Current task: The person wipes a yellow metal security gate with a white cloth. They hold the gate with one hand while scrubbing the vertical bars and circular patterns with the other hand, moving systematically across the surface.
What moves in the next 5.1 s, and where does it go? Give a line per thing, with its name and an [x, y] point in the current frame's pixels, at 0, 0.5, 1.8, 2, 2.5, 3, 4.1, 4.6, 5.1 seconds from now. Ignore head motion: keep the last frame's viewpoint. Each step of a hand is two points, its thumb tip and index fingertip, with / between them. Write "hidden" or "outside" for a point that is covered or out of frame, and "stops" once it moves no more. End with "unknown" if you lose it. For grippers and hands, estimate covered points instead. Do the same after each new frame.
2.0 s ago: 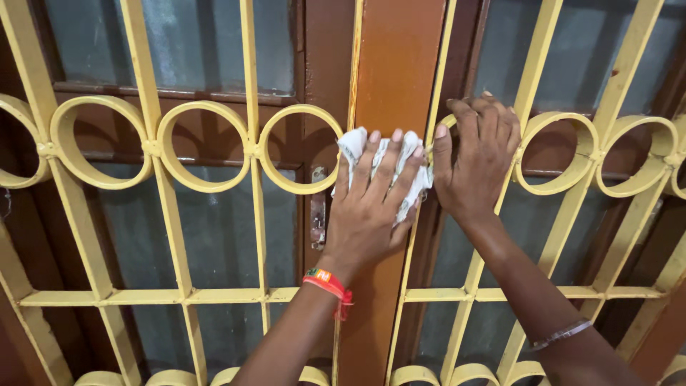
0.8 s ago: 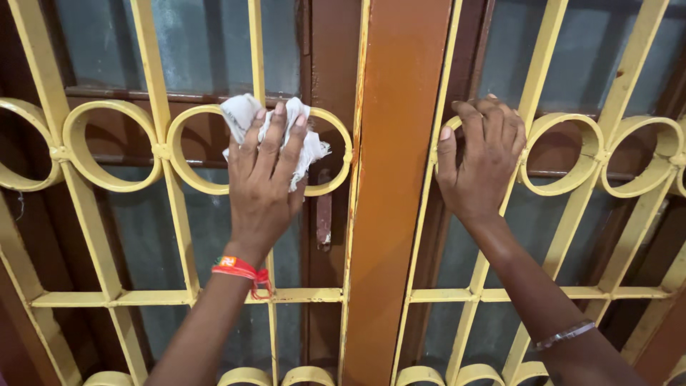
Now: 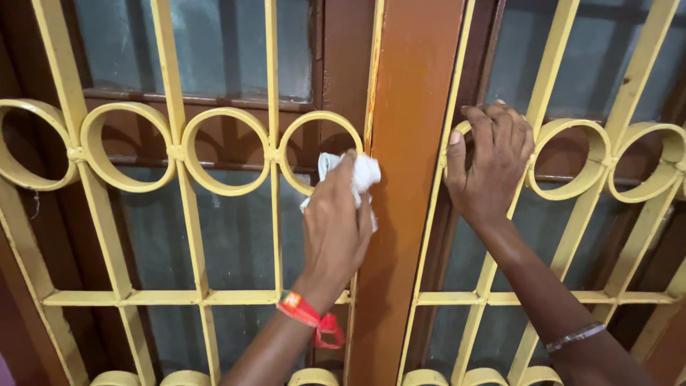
white cloth: [348, 182] [357, 178] [426, 96] [418, 95] [419, 85] [414, 199] [422, 2] outside outside
left hand: [357, 192]/[351, 158] [362, 184]/[355, 166] [456, 137]/[458, 57] [450, 133]/[467, 65] [452, 119]/[443, 44] [439, 215]/[440, 161] [437, 28]/outside [446, 6]/outside unknown
right hand: [453, 134]/[467, 111] [456, 134]/[469, 112] [459, 140]/[475, 116] [456, 141]/[471, 114] [450, 143]/[472, 109] [447, 138]/[467, 111] [455, 136]/[474, 108] [443, 96]/[477, 39] outside

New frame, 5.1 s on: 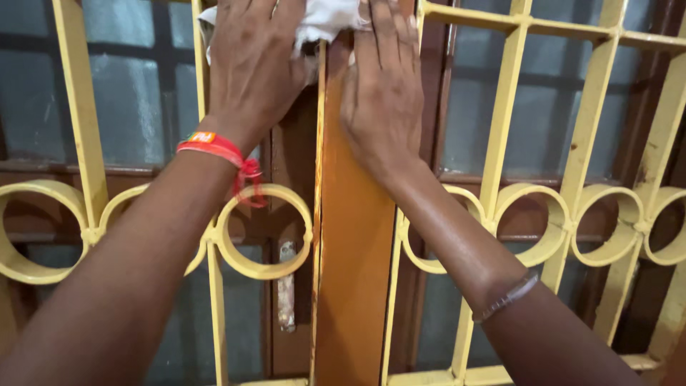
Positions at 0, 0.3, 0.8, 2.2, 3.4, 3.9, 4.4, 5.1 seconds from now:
white cloth: [295, 49] [258, 32] [226, 126] [257, 179] [348, 119] [334, 76] [210, 144] [223, 167]
right hand: [360, 64]/[367, 17] [358, 78]/[360, 20] [357, 104]/[359, 45] [355, 132]/[356, 71] [352, 137]/[364, 96] [377, 134]/[370, 85] [379, 134]/[371, 96] [302, 149]/[328, 85]

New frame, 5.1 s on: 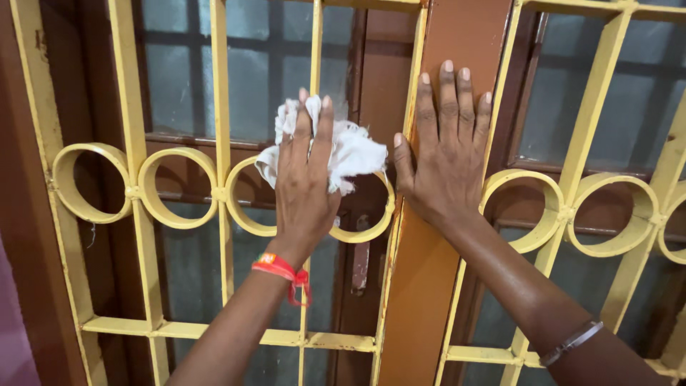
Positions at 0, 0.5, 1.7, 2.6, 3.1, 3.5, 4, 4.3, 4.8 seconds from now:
white cloth: [327, 148] [333, 110] [334, 147] [313, 224] [294, 231] [307, 183] [261, 231] [230, 158] [235, 95]
left hand: [325, 165]/[325, 98] [316, 135]/[332, 66] [318, 172]/[322, 99] [305, 222]/[333, 185] [294, 243]/[297, 188] [314, 204]/[269, 150] [241, 252]/[286, 209] [237, 191]/[229, 119] [243, 108]/[202, 46]
right hand: [396, 135]/[428, 76] [399, 141]/[424, 81] [397, 148]/[423, 90] [394, 152]/[418, 96] [394, 156]/[418, 100] [394, 156]/[417, 99] [397, 159]/[417, 106] stops

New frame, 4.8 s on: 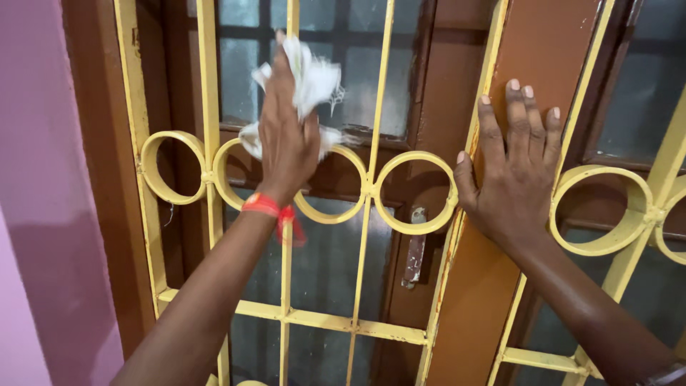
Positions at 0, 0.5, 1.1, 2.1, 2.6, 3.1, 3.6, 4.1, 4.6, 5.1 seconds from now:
white cloth: [302, 91] [293, 96] [297, 51] [307, 125] [306, 145] [306, 170] [316, 74] [236, 94] [308, 127] [293, 114]
left hand: [308, 104]/[277, 44] [294, 104]/[276, 85] [298, 46]/[282, 45] [306, 150]/[275, 88] [300, 160]/[300, 118] [320, 183]/[305, 141] [311, 100]/[310, 29] [235, 123]/[243, 73] [306, 152]/[307, 100] [292, 144]/[283, 98]
right hand: [462, 155]/[487, 100] [462, 156]/[487, 102] [464, 159]/[489, 103] [465, 159]/[488, 107] [371, 158]/[399, 100] [365, 142]/[401, 93] [369, 139]/[397, 89] [373, 138]/[401, 89] [378, 137]/[405, 88] [381, 140]/[408, 93]

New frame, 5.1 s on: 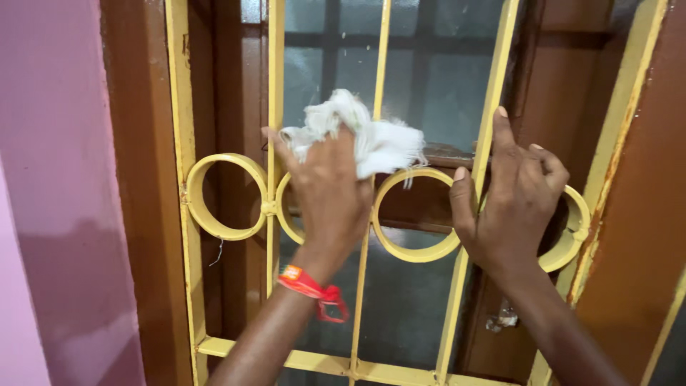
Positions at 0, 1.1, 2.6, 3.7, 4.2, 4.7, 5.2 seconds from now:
white cloth: [354, 139] [364, 186] [293, 119] [303, 65] [301, 168] [362, 240] [516, 175]
left hand: [350, 173]/[343, 121] [369, 196]/[359, 197] [290, 152]/[267, 102] [284, 90]/[269, 38] [287, 187]/[283, 120] [366, 218]/[379, 197] [403, 236]/[425, 210]
right hand: [463, 169]/[503, 115] [466, 172]/[503, 120] [469, 172]/[507, 122] [475, 171]/[513, 122] [473, 171]/[509, 122] [376, 285]/[408, 192] [528, 210]/[542, 175]

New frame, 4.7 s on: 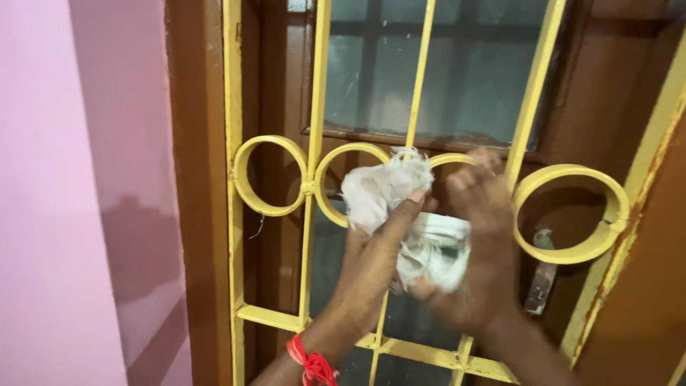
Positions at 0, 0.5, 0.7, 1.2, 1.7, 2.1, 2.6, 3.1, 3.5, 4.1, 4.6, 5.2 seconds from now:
white cloth: [405, 220] [574, 161] [652, 141] outside outside [685, 231] [678, 204] [628, 166] outside outside [664, 178] [664, 118]
left hand: [410, 198]/[421, 179] [456, 215]/[474, 192] [470, 182]/[448, 130] [474, 196]/[471, 144] [469, 193]/[469, 145] [469, 196]/[469, 144] [481, 190]/[465, 143] [499, 193]/[463, 142] [492, 187]/[462, 140] [482, 185]/[460, 141] [476, 188]/[464, 139] [469, 192]/[466, 141]
right hand: [421, 264]/[458, 172] [583, 199]/[605, 161] [632, 182]/[677, 138] [681, 133]/outside [662, 248]/outside [643, 251]/outside [663, 228]/outside [617, 198]/[654, 159] outside outside [655, 217]/[673, 174] [657, 161]/outside

